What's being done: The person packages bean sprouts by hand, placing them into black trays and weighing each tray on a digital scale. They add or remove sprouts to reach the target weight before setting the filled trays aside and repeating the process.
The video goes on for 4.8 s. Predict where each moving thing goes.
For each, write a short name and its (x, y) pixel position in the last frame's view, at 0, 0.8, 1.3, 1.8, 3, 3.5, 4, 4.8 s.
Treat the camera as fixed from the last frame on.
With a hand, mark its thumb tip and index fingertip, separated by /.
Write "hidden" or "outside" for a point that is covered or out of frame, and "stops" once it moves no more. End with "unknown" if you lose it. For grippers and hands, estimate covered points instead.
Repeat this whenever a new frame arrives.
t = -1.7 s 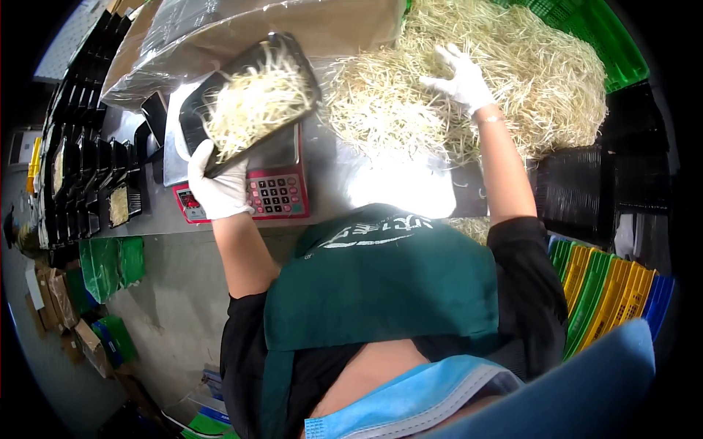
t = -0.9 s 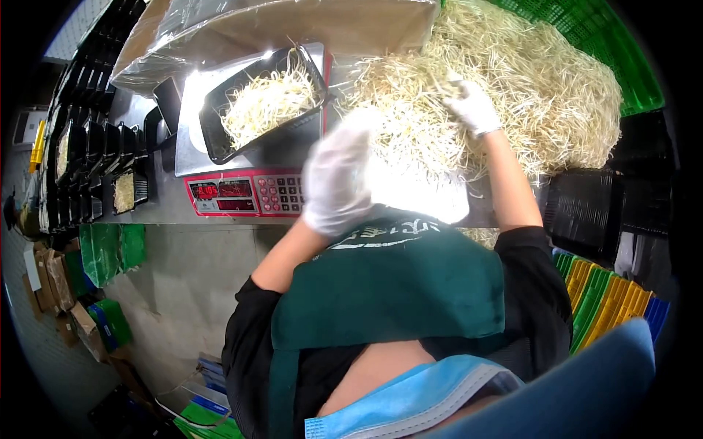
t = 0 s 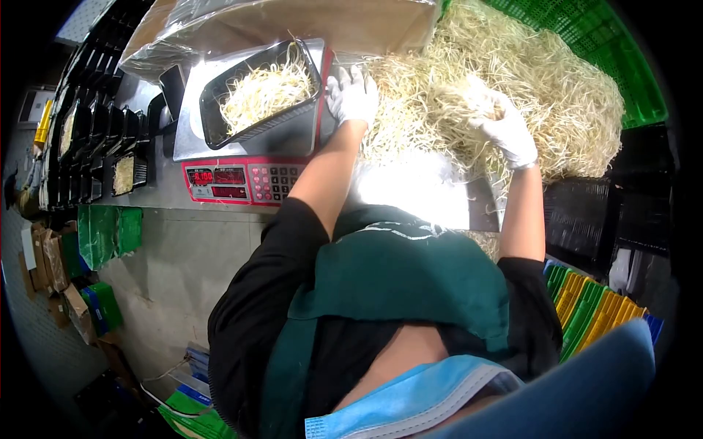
handful of bean sprouts: (423, 113) (411, 125) (432, 133) (423, 146) (424, 151) (425, 125) (422, 135) (425, 123)
left hand: (373, 80)/(356, 71) (387, 119)/(342, 88) (421, 111)/(426, 99) (418, 136)/(438, 106) (417, 149)/(429, 116) (418, 133)/(415, 102) (391, 161)/(408, 117) (217, 113)/(209, 104)
right hand: (467, 121)/(466, 95) (441, 120)/(459, 92) (425, 125)/(431, 93) (420, 169)/(443, 116) (415, 150)/(427, 113) (442, 141)/(440, 95) (438, 149)/(431, 100) (431, 132)/(438, 83)

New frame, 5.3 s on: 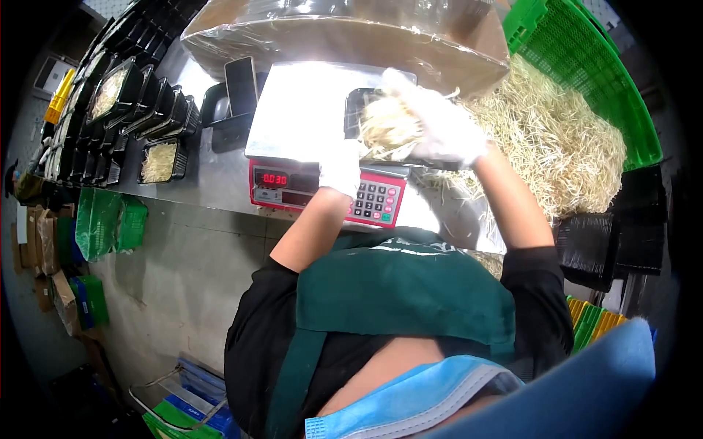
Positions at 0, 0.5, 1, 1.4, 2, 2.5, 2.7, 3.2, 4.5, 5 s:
handful of bean sprouts: (395, 125) (403, 127) (390, 119) (405, 128) (403, 131) (410, 127) (403, 131) stops
handful of bean sprouts: hidden hidden hidden hidden (484, 107) (524, 140) (520, 158) (486, 171) (508, 175) (490, 191)
left hand: (355, 143)/(359, 141) (394, 124)/(384, 84) (371, 97)/(357, 63) (397, 134)/(397, 103) (402, 142)/(396, 93) (403, 128)/(397, 86) (444, 151)/(442, 86) (458, 175)/(469, 142) (473, 166)/(488, 144) (448, 206)/(468, 188)
right hand: (401, 147)/(386, 82) (411, 160)/(402, 96) (353, 146)/(344, 95) (413, 144)/(413, 101) (454, 127)/(468, 106) (482, 169)/(477, 132) (499, 140)/(511, 116) (481, 184)/(483, 152) (494, 180)/(496, 148) (488, 199)/(491, 158)

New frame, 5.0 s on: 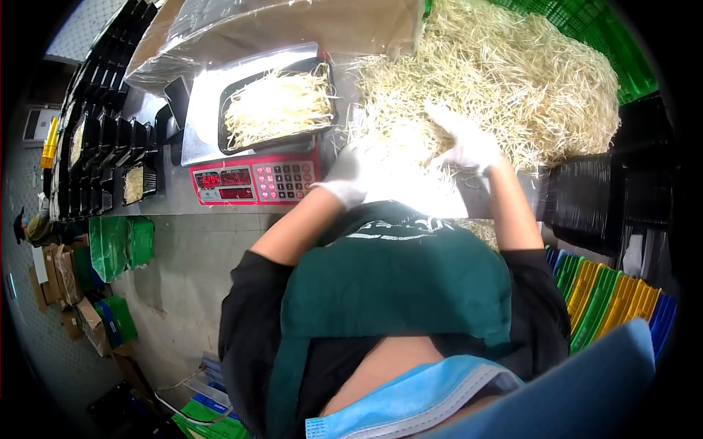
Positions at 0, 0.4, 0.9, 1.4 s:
handful of bean sprouts: (409, 143) (400, 155) (403, 140) (406, 144)
left hand: (386, 171)/(403, 145) (412, 156)/(412, 119) (397, 138)/(395, 127) (378, 161)/(387, 124)
right hand: (434, 154)/(427, 105) (415, 163)/(418, 130) (428, 137)/(424, 128) (420, 165)/(421, 117)

